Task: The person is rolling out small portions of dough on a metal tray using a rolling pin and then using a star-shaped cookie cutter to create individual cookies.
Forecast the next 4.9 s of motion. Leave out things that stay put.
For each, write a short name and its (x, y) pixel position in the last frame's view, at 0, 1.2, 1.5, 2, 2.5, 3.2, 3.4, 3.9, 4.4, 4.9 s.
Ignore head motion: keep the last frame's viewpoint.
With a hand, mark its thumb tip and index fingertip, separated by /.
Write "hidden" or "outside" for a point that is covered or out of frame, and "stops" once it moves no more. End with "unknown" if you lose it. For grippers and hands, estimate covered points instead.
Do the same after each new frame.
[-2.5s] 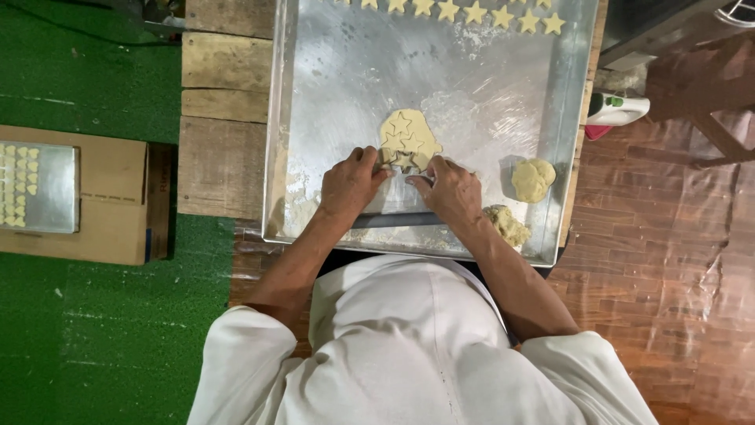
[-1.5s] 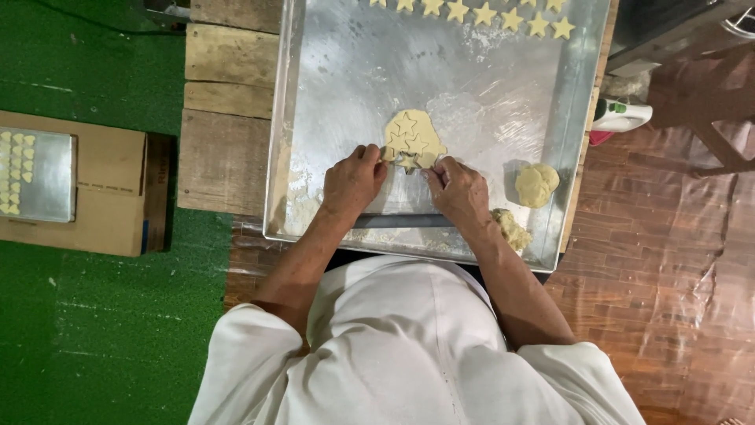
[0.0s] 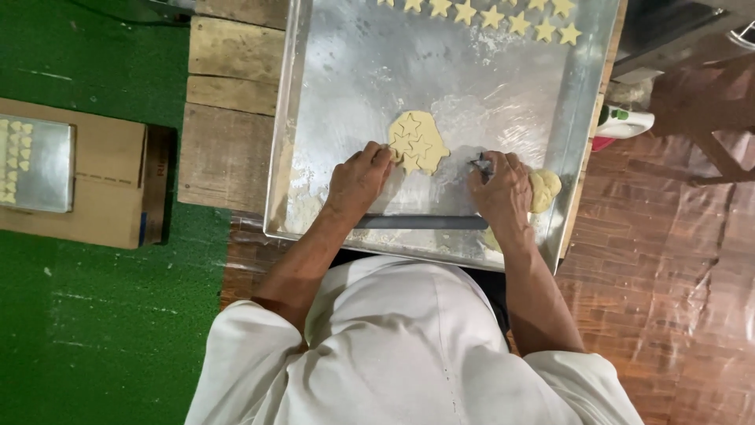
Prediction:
small dough scrap: (395, 156) (395, 171) stops
left hand: (390, 165)/(386, 159) (375, 139)/(374, 138) (385, 135)/(385, 130) (387, 120)/(393, 116) (392, 102)/(395, 102) (356, 101)/(363, 93) (347, 102)/(355, 98) stops
right hand: (475, 174)/(486, 161) (476, 170)/(485, 154) (475, 171)/(485, 154) (474, 169)/(483, 153) (474, 169)/(485, 151) (421, 113)/(408, 95) (416, 115)/(413, 99) (428, 104)/(432, 106) (430, 124)/(425, 120) (431, 140)/(426, 129)

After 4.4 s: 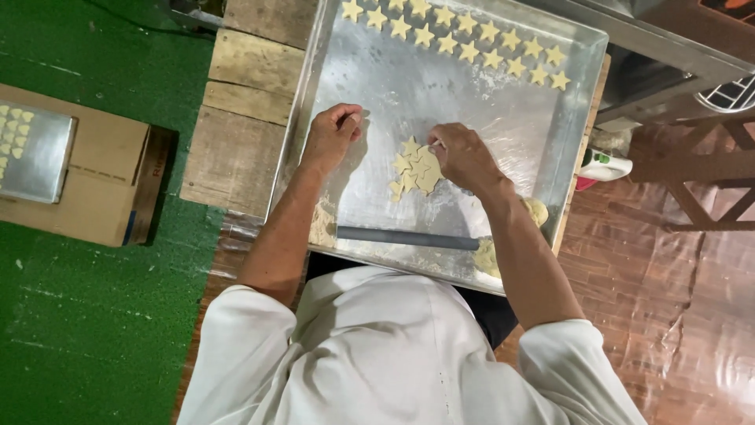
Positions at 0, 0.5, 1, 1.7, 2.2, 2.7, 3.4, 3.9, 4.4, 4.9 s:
large flat dough trimming: (429, 172) (426, 175) (420, 182) (426, 181) (433, 192) (426, 192) (406, 204) (432, 203) (457, 204) (462, 223)
left hand: (356, 118)/(363, 115) (355, 118)/(363, 115) (356, 118)/(363, 115) (356, 119)/(364, 115) (356, 119)/(363, 116) (356, 119)/(362, 117) (354, 118)/(364, 113) (383, 175)/(385, 176) (392, 190)/(390, 182) (396, 183)/(394, 177)
right hand: (433, 149)/(428, 145) (433, 163)/(429, 153) (423, 164)/(419, 157) (444, 169)/(440, 163) (455, 188)/(451, 180) (437, 196)/(435, 182) (422, 194)/(425, 185) (449, 195)/(451, 185) (446, 214)/(454, 192) (437, 192)/(442, 174)

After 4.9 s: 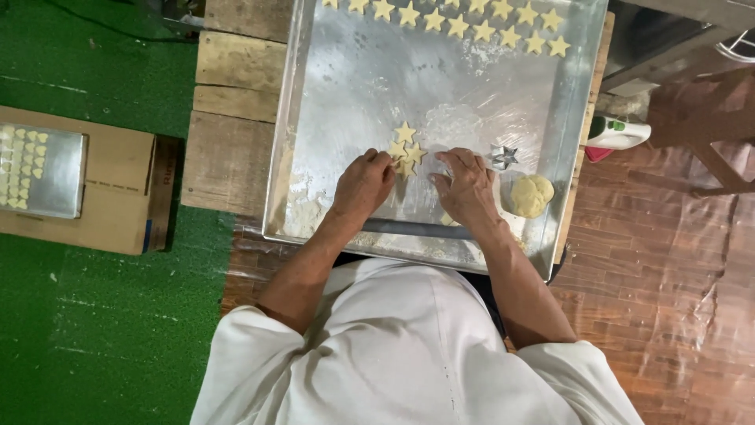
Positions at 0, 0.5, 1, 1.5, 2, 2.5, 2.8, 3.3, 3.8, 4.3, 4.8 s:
small dough scrap: (395, 165) (399, 157) (399, 150) (407, 150) (413, 178) (419, 215) stops
left hand: (391, 172)/(389, 167) (396, 159)/(399, 152) (397, 165)/(395, 165) (404, 161)/(406, 161) (409, 182)/(412, 179) (389, 180)/(399, 175) (369, 167)/(375, 161) (371, 165)/(377, 160) (366, 165)/(374, 158) (392, 153)/(395, 145) (385, 135)/(389, 137)
right hand: (434, 178)/(438, 159) (432, 171)/(429, 157) (433, 171)/(430, 158) (434, 167)/(428, 156) (419, 182)/(415, 177) (427, 146)/(421, 135) (419, 128)/(400, 121) (407, 139)/(400, 130) (410, 137)/(404, 131) (412, 142)/(406, 126) (401, 141)/(397, 128)

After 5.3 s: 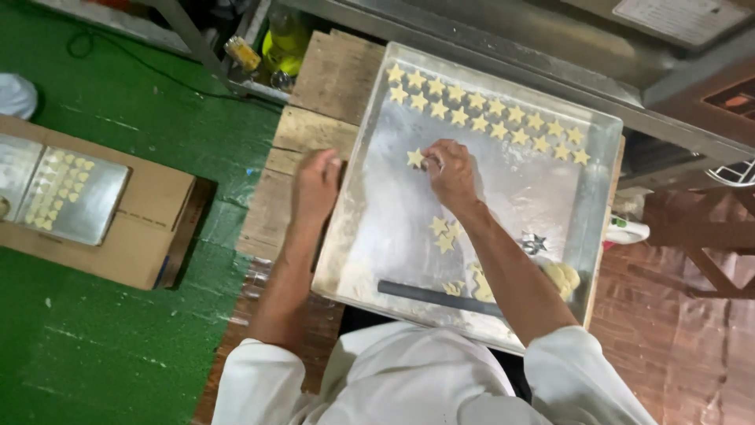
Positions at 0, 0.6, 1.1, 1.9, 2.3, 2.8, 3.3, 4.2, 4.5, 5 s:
star-shaped dough cookie: (415, 158) (386, 115) stops
left hand: (334, 158)/(335, 149) (318, 150)/(312, 139) (319, 148)/(312, 137) (319, 148)/(312, 137) (318, 148)/(313, 137) (319, 147)/(312, 137) (319, 150)/(314, 141) stops
right hand: (426, 161)/(427, 157) (396, 122)/(395, 116) (393, 117)/(392, 111) (395, 118)/(393, 109) (396, 115)/(391, 109) (396, 118)/(393, 109) (415, 141)/(408, 132) (442, 228)/(441, 219) stops

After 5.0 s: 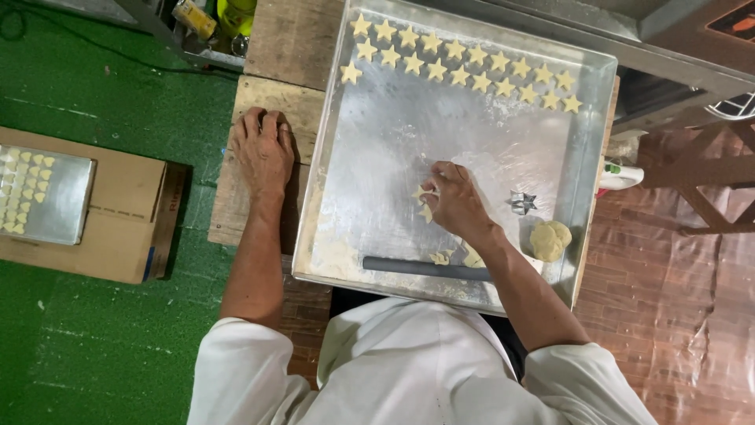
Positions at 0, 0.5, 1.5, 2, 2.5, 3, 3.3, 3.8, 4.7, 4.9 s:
star-shaped dough cookie: (421, 194) (406, 160) (377, 96) (369, 80) stops
right hand: (424, 196)/(427, 189) (418, 164)/(413, 157) (391, 101)/(391, 97) (382, 87)/(382, 81) (382, 86)/(381, 81) (383, 86)/(382, 81) (385, 90)/(388, 74) stops

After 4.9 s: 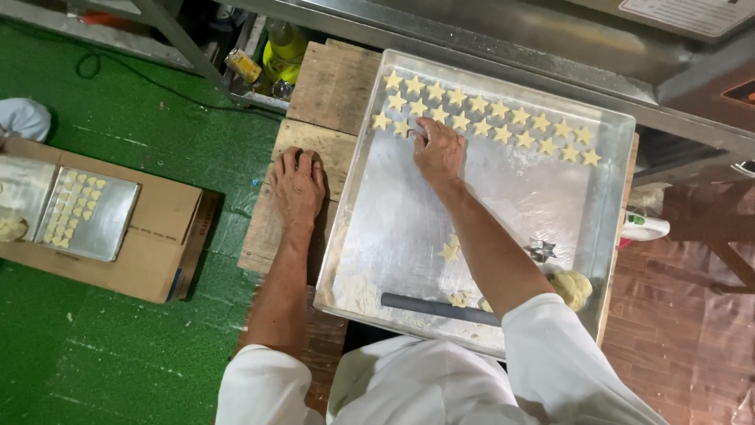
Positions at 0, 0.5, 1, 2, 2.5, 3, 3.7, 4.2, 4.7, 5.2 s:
star-shaped dough cookie: (454, 241) (454, 241) (454, 241) (464, 237) (461, 215) (457, 233) (454, 254) (453, 226) (451, 200) (444, 181)
left hand: (317, 164)/(311, 156) (317, 165)/(310, 154) (318, 166)/(313, 156) (319, 159)/(311, 155) (318, 162)/(311, 155) (452, 243)/(445, 229) (445, 240)/(452, 246) (434, 243)/(434, 243) (406, 245)/(409, 243) (319, 183)/(320, 181)
right hand: (415, 137)/(417, 125) (408, 141)/(414, 133) (421, 156)/(421, 154) (463, 242)/(462, 235) (465, 215)/(465, 204) (463, 236)/(463, 225) (463, 252)/(457, 246) (461, 228)/(457, 219) (469, 211)/(466, 198) (456, 186)/(454, 181)

